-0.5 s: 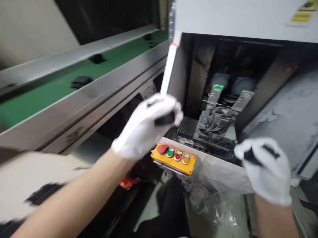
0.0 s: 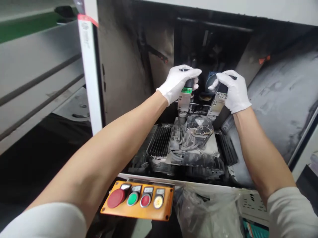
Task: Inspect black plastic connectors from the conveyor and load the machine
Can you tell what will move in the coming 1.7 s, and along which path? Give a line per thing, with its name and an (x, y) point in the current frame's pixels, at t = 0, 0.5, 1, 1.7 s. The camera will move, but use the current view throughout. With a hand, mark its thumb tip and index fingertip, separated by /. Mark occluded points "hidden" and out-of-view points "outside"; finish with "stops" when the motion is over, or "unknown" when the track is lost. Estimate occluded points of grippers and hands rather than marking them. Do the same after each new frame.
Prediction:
black plastic connector: (188, 81) (188, 84) (188, 87) (185, 89)
black plastic connector: (223, 85) (221, 90) (221, 91) (225, 101)
left hand: (204, 73)/(194, 76) (203, 78)/(194, 81) (193, 72)/(195, 81) (170, 103)/(170, 106)
right hand: (214, 73)/(220, 80) (219, 75)/(220, 84) (219, 73)/(217, 82) (194, 143)/(191, 137)

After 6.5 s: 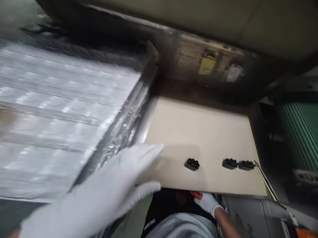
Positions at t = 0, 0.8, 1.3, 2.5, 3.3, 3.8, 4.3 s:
black plastic connector: (192, 164) (161, 211) (150, 233) (91, 171) hidden hidden hidden
orange-handled screwdriver: (197, 195) (202, 227) (202, 234) hidden (259, 219) (260, 207) (260, 207)
left hand: (157, 178)/(163, 144) (165, 208)/(161, 198) (155, 232)/(157, 215) (98, 171)/(98, 167) (171, 199)/(169, 190) unknown
right hand: (193, 197)/(194, 193) (199, 229)/(206, 237) outside unknown

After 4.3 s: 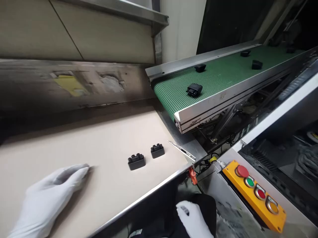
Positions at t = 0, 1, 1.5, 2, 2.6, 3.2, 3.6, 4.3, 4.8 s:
black plastic connector: (194, 90) (259, 76) (209, 173) (186, 218) (172, 233) (182, 216) (147, 191) (123, 194) (126, 191)
black plastic connector: (200, 67) (200, 67) (200, 67) (189, 64) outside (141, 222) (85, 223) (55, 231) (68, 217)
right hand: (178, 210)/(174, 208) (268, 61)/(249, 51) unknown

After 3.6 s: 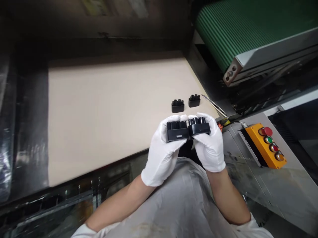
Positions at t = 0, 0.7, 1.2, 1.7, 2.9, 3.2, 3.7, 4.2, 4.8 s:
black plastic connector: (199, 126) (188, 125) (189, 124) (187, 129) (200, 141) (201, 142) (197, 143) (193, 141) (196, 146)
black plastic connector: (177, 131) (156, 132) (160, 126) (167, 129) (170, 142) (172, 142) (173, 141) (172, 138) (169, 138)
left hand: (191, 136)/(178, 118) (170, 134)/(154, 118) (172, 127)/(166, 110) (170, 132)/(168, 107) (185, 150)/(175, 128) (186, 151)/(178, 129) (185, 144)/(182, 128) (176, 142)/(183, 123) (178, 157)/(179, 131)
right hand: (191, 132)/(198, 115) (172, 127)/(179, 102) (175, 127)/(174, 104) (176, 132)/(179, 105) (189, 142)/(202, 121) (190, 142)/(204, 120) (188, 143)/(200, 123) (184, 139)/(186, 130) (187, 150)/(178, 135)

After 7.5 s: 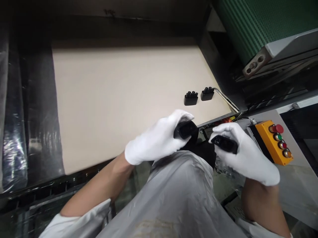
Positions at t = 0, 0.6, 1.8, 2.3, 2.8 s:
black plastic connector: (225, 143) (205, 82) (203, 86) stops
black plastic connector: (185, 130) (190, 84) (188, 86) stops
left hand: (188, 133)/(192, 120) (190, 89)/(187, 83) (196, 99)/(191, 98) (199, 108)/(197, 105) (207, 129)/(204, 133)
right hand: (217, 148)/(214, 132) (206, 86)/(210, 84) (212, 98)/(206, 89) (217, 104)/(221, 90) (220, 102)/(217, 94)

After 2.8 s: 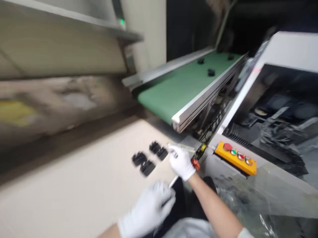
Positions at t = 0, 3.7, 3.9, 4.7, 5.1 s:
black plastic connector: (211, 73) (209, 68) (211, 68) (215, 63) (242, 20)
black plastic connector: (201, 61) (201, 61) (201, 61) (202, 56) (210, 52)
right hand: (174, 154)/(169, 149) (210, 74)/(210, 77) (211, 75)/(210, 77) (213, 71)/(211, 70) (232, 41)/(226, 37)

